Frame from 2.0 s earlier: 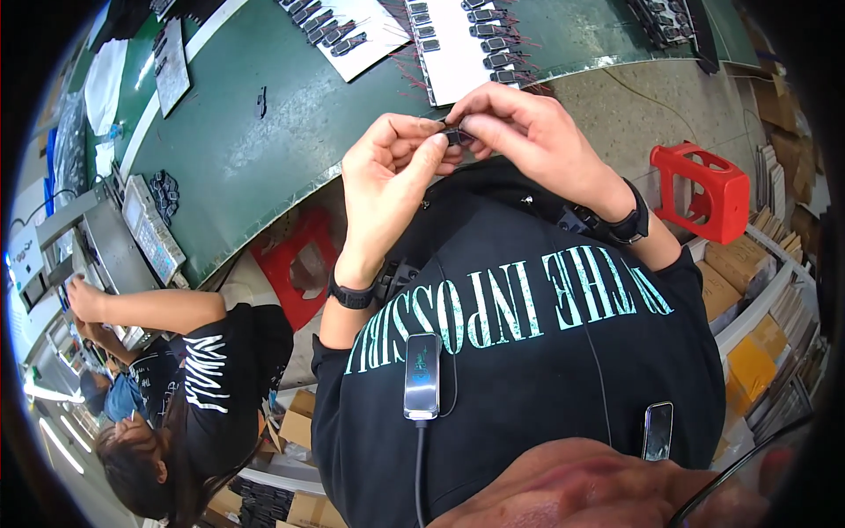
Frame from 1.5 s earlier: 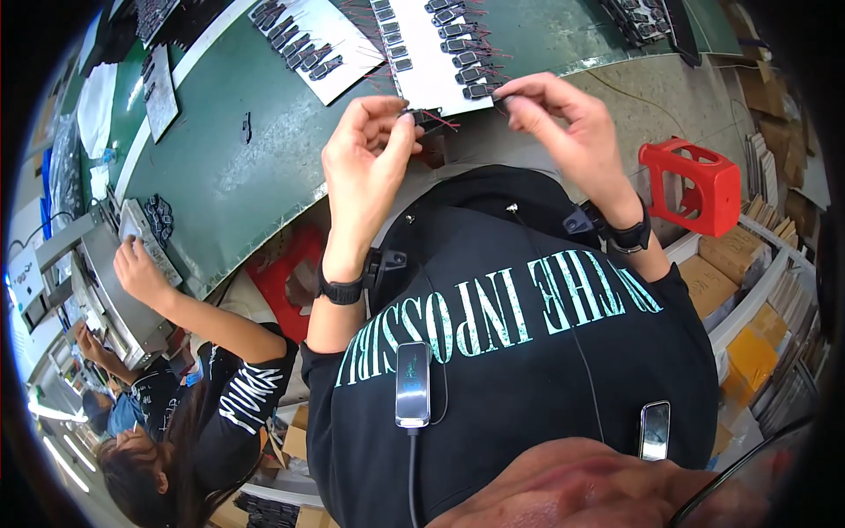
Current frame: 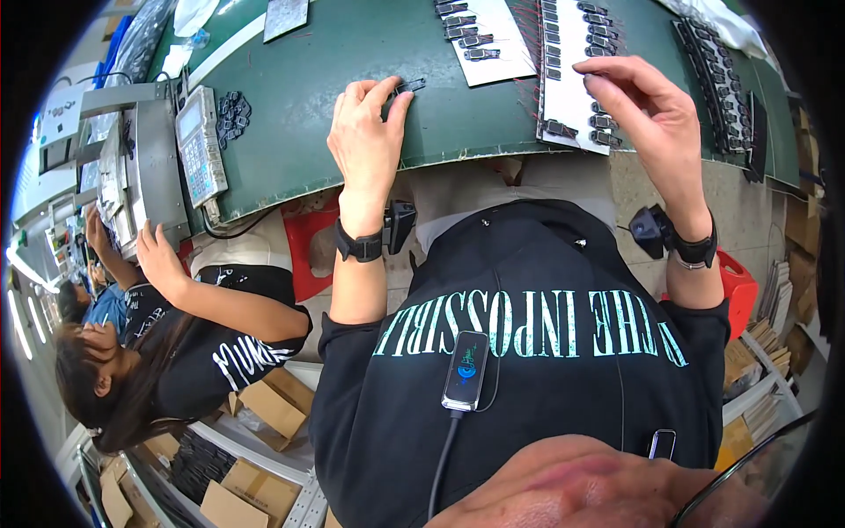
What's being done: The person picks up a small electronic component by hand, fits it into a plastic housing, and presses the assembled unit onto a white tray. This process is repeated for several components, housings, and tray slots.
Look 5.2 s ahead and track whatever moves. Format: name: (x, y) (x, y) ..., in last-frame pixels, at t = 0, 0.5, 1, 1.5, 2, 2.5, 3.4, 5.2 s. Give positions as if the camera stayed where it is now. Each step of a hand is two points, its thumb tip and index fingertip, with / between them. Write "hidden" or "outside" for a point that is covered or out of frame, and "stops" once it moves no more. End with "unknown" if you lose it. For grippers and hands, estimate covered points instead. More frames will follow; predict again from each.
black plastic housing: (408, 87) (487, 88) (526, 107) (525, 120) (535, 131) (541, 131) (561, 104) (561, 115)
small component with red wires: (590, 77) (557, 98) (550, 110) (526, 120) (535, 132) (540, 132) (552, 103) (554, 114)
left hand: (403, 98)/(391, 86) (479, 102)/(472, 79) (515, 121)/(514, 96) (520, 129)/(519, 108) (529, 139)/(531, 119) (531, 140)/(533, 123) (541, 101)/(542, 92) (305, 103)/(280, 85)
right hand: (593, 96)/(578, 67) (571, 99)/(556, 82) (567, 116)/(553, 106) (552, 133)/(543, 117) (557, 141)/(550, 131) (555, 141)/(548, 111) (596, 119)/(588, 101) (640, 51)/(630, 40)

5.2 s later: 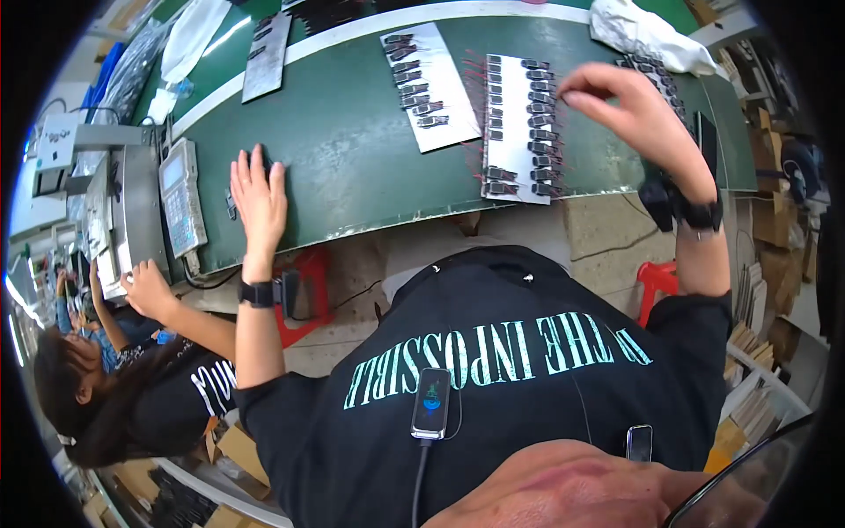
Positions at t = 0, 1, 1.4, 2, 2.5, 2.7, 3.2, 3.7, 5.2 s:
black plastic housing: hidden hidden hidden hidden (468, 144) (478, 146) (488, 164) (488, 162) (496, 172)
small component with red wires: (494, 59) (490, 59) (489, 58) (543, 146) (505, 158) (489, 158) (505, 152) (490, 162) (495, 173)
left hand: (280, 164)/(258, 144) (299, 187)/(299, 178) (352, 151)/(351, 139) (378, 145)/(384, 128) (460, 148)/(461, 126) (471, 150)/(473, 128) (472, 156)/(478, 145) (475, 161)/(486, 150) (481, 173)/(485, 158)
right hand: (576, 106)/(568, 95) (513, 60)/(500, 52) (504, 56)/(494, 47) (566, 141)/(550, 122) (519, 164)/(507, 145) (505, 163)/(494, 145) (517, 160)/(509, 147) (515, 169)/(507, 155) (516, 171)/(509, 160)

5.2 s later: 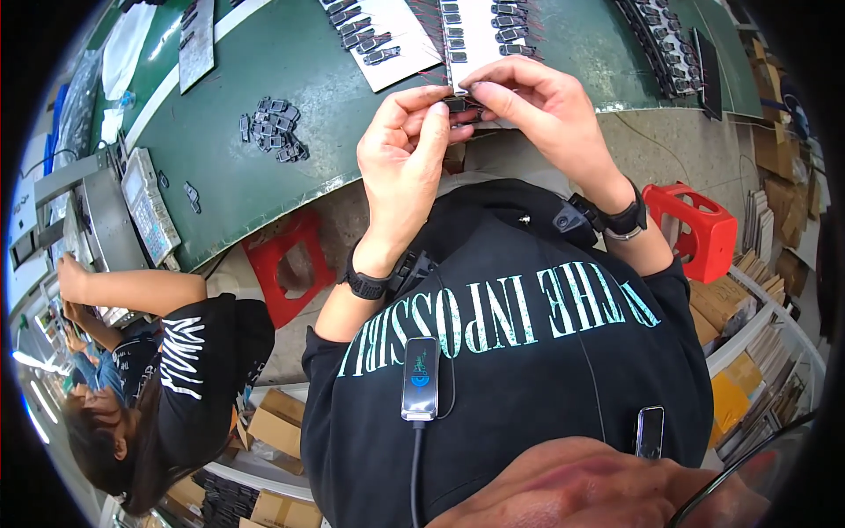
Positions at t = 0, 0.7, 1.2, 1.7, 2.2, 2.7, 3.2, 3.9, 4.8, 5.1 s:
black plastic housing: (458, 103) (420, 76) (419, 75) (456, 85) (471, 85) stops
small component with red wires: (456, 104) (414, 77) (414, 76) (450, 85) (463, 85) stops
black plastic housing: hidden hidden hidden hidden hidden (267, 96) (458, 78) (465, 87) (418, 81) (397, 70)
small component with red wires: (458, 57) (458, 57) (482, 33) (514, 5) (564, 70) (524, 93) (460, 78) (464, 88) (409, 76) (390, 74)
small component with red wires: (456, 44) (456, 44) (456, 44) (456, 44) (456, 44) (456, 44) (456, 44) (456, 44) (456, 44) (472, 31)
left hand: (439, 107)/(441, 89) (406, 83)/(406, 72) (406, 78)/(407, 66) (437, 87)/(434, 77) (266, 117)/(265, 102) (277, 102)/(279, 82) (438, 85)/(442, 67) unknown
right hand: (483, 99)/(472, 86) (498, 53)/(496, 43) (468, 53)/(471, 39) (527, 24)/(514, 10) (577, 75)/(563, 57) (543, 99)/(531, 80) (481, 83)/(475, 67) (481, 91)/(472, 79) (482, 42)/(471, 25) (468, 40)/(465, 27)

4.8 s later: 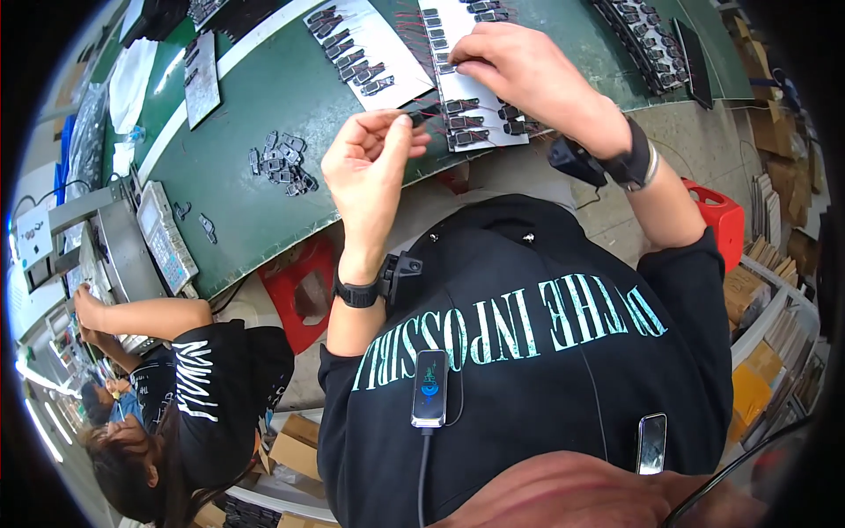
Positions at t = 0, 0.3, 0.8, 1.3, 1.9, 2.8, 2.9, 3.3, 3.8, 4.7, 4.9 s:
black plastic housing: (411, 116) (390, 107) (392, 84) (456, 87) (457, 100) stops
small component with red wires: (402, 111) (385, 110) (386, 88) (450, 87) (451, 99) stops
black plastic housing: hidden hidden hidden hidden hidden (337, 147) (345, 148) (351, 149) (355, 148) (426, 128) (432, 127)
small component with red wires: (446, 69) (459, 56) (485, 34) (516, 10) (551, 108) (512, 122) (509, 121) (499, 112) (479, 110) (427, 126) (433, 125)
left hand: (406, 121)/(404, 115) (372, 112)/(372, 106) (374, 93)/(371, 83) (436, 89)/(432, 80) (300, 150)/(289, 141) (345, 159)/(328, 153) (340, 159)/(322, 151) (353, 161)/(339, 149) (356, 159)/(339, 146) (419, 143)/(415, 116) (423, 143)/(421, 117)
right hand: (466, 71)/(455, 55) (454, 68)/(451, 56) (455, 69)/(448, 54) (524, 35)/(507, 13) (559, 103)/(546, 83) (528, 121)/(515, 105) (524, 119)/(509, 102) (516, 118)/(502, 101) (493, 111)/(480, 98) (445, 120)/(435, 111) (446, 124)/(436, 114)

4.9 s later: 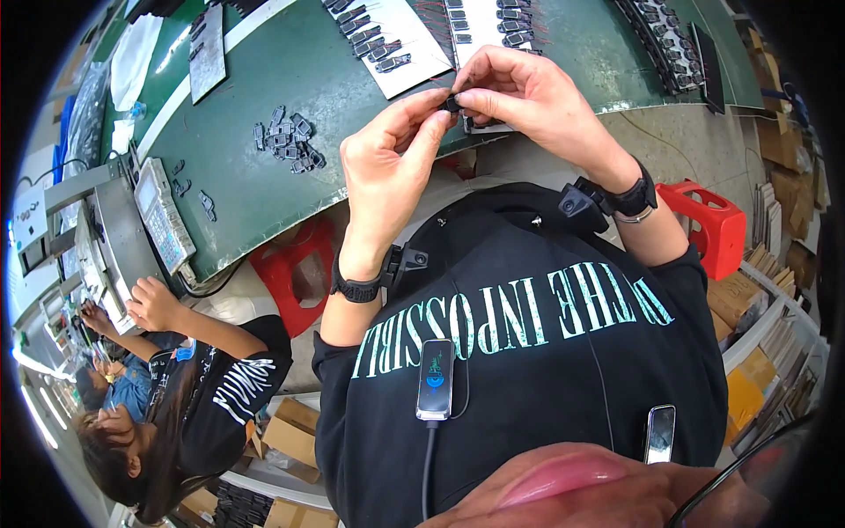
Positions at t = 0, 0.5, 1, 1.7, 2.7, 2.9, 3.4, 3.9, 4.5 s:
black plastic housing: (452, 103) (470, 70) (469, 54) (475, 60) stops
small component with red wires: (453, 102) (467, 70) (465, 54) (468, 60) stops
black plastic housing: hidden hidden hidden (293, 152) (362, 113) (345, 112) (437, 105) (445, 112) (451, 114)
small component with red wires: hidden hidden hidden hidden (515, 88) (496, 80) (441, 103) (447, 111) (451, 113)
left hand: (442, 119)/(440, 92) (437, 108)/(424, 80) (384, 118)/(382, 98) (295, 145)/(284, 149) (357, 125)/(349, 105) (352, 122)/(339, 108) (436, 120)/(429, 89) (442, 125)/(436, 93) (452, 126)/(432, 81)
right hand: (468, 101)/(456, 90) (482, 73)/(475, 51) (477, 47)/(479, 39) (469, 42)/(466, 29) (528, 85)/(516, 74) (507, 84)/(494, 72) (461, 103)/(450, 91) (465, 104)/(457, 97) (465, 119)/(450, 94)

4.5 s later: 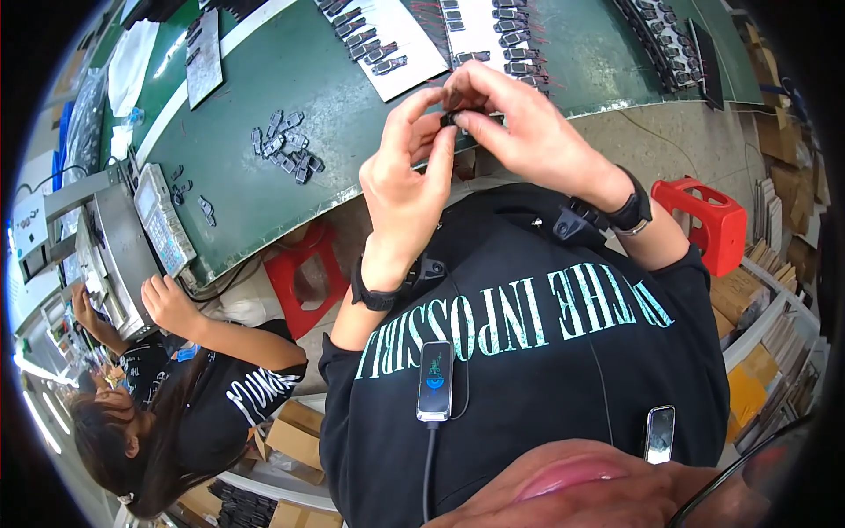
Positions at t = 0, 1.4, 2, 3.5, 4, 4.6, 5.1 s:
black plastic housing: (449, 119) (467, 51) stops
small component with red wires: (449, 119) (459, 52) stops
black plastic housing: hidden hidden (347, 120) (430, 118) (436, 121) (444, 126) (438, 117)
small component with red wires: (456, 25) hidden (464, 21) (432, 117) (436, 122) (442, 129) (435, 120)
left hand: (449, 132)/(429, 87) (289, 156)/(280, 162) (338, 132)/(333, 125) (429, 132)/(420, 103) (434, 136)/(428, 106) (439, 139)/(433, 109) (434, 131)/(428, 103)
right hand: (463, 124)/(447, 100) (466, 34)/(465, 21) (477, 28)/(471, 20) (450, 113)/(446, 105) (449, 115)/(445, 110) (452, 124)/(446, 112) (454, 111)/(449, 105)

